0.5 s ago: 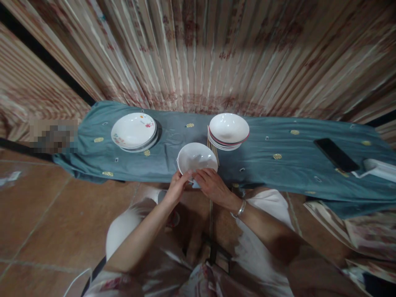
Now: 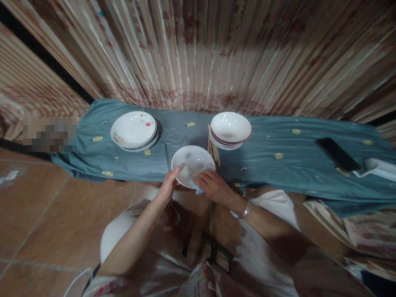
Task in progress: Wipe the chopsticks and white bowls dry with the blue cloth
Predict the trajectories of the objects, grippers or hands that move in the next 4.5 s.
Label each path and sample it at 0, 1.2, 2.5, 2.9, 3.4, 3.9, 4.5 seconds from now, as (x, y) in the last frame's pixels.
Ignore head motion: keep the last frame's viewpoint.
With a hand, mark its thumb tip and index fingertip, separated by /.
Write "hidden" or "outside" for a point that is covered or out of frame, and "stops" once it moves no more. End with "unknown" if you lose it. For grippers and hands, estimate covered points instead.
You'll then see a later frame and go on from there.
white bowl with blue flower: (193, 166) (198, 169) (203, 167) (200, 170) (208, 178) (227, 194) (227, 187)
blue cloth: (199, 190) (217, 168) (197, 179) (207, 189) (225, 187) (242, 177) (253, 163)
left hand: (179, 167)/(188, 168) (185, 171)/(189, 166) (190, 172)/(193, 172) (190, 170)/(191, 167) (193, 171)/(201, 184) (220, 183)/(218, 185) (229, 189)/(227, 191)
right hand: (200, 185)/(194, 181) (215, 169)/(210, 157) (193, 183)/(185, 177) (201, 195)/(198, 187) (216, 188)/(213, 189) (233, 187)/(226, 178) (256, 161)/(242, 151)

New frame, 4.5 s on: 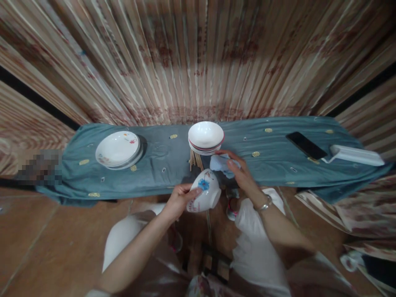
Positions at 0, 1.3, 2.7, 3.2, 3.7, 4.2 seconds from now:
white bowl with blue flower: (204, 191) (199, 190) (192, 191) (196, 187) (191, 190) (197, 186)
blue cloth: (223, 165) (201, 171) (194, 176) (205, 171) (194, 176) (206, 170)
left hand: (204, 192)/(205, 194) (203, 192)/(204, 193) (197, 193)/(199, 194) (197, 194)/(201, 193) (196, 193)/(199, 193) (199, 194)/(202, 194)
right hand: (223, 163)/(214, 156) (205, 178)/(195, 167) (199, 188)/(186, 175) (205, 170)/(196, 163) (200, 189)/(189, 174) (207, 172)/(199, 162)

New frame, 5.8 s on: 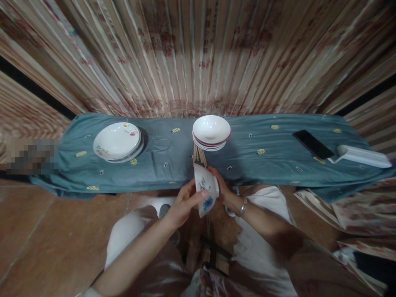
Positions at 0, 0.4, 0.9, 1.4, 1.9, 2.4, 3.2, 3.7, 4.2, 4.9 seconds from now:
white bowl with blue flower: (207, 189) (204, 190) (196, 193) (205, 186) (205, 188) (209, 184) (206, 178) (208, 181) (211, 189) (206, 189)
blue cloth: hidden hidden (196, 180) (212, 177) (209, 178) (218, 173) hidden hidden hidden (210, 173)
left hand: (209, 192)/(211, 184) (205, 198)/(205, 193) (204, 200)/(202, 197) (211, 203)/(212, 200) (213, 201)/(214, 199) (215, 204)/(214, 202) (211, 201)/(214, 197) (213, 209)/(222, 192) (208, 205)/(217, 186) (211, 207)/(210, 203)
right hand: (208, 167)/(204, 174) (208, 167)/(198, 166) (202, 193)/(188, 178) (212, 174)/(200, 161) (210, 178)/(199, 166) (213, 164)/(204, 160) (204, 171)/(201, 178) (208, 168)/(198, 173) unknown

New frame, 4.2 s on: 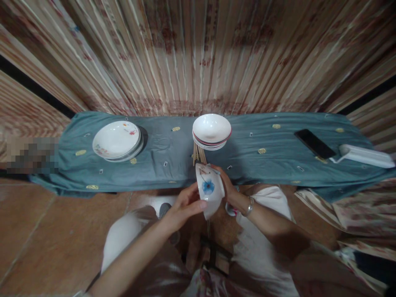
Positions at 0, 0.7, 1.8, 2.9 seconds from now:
white bowl with blue flower: (210, 189) (205, 189) (204, 190) (209, 180)
left hand: (207, 206)/(216, 186) (211, 207)/(209, 203) (216, 206)/(213, 205) (216, 206)/(217, 202)

